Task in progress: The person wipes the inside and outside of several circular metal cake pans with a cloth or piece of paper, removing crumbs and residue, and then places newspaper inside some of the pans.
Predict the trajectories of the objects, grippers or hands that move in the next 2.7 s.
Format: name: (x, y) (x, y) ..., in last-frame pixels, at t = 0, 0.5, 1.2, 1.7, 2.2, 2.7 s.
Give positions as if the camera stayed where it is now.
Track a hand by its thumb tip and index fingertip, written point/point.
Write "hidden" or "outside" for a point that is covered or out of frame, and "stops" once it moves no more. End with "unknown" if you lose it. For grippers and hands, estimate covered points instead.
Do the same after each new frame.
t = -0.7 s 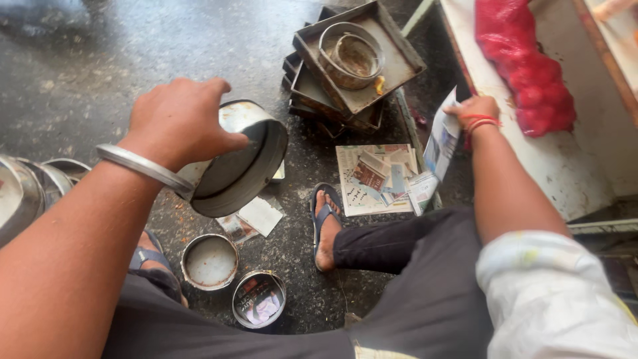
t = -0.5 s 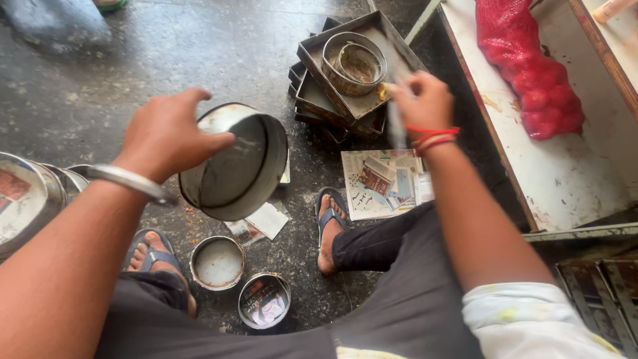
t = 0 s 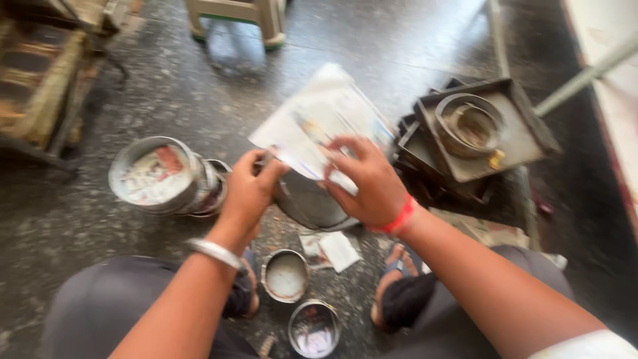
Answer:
large round metal cake pan: (314, 187) (344, 153) (338, 155) (315, 132) (279, 107) (287, 116)
folded newspaper sheet: (324, 122) (349, 138) (334, 151) (312, 130) (279, 103) (290, 108)
left hand: (284, 165)/(281, 159) (307, 149)/(300, 136) (308, 144)/(297, 133) (266, 122)/(264, 118) (239, 107)/(225, 91) (255, 112)/(236, 100)
right hand: (325, 182)/(326, 166) (324, 199)/(325, 187) (393, 124)/(352, 125) (349, 185)/(347, 126) (361, 182)/(348, 134) (381, 159)/(360, 124)

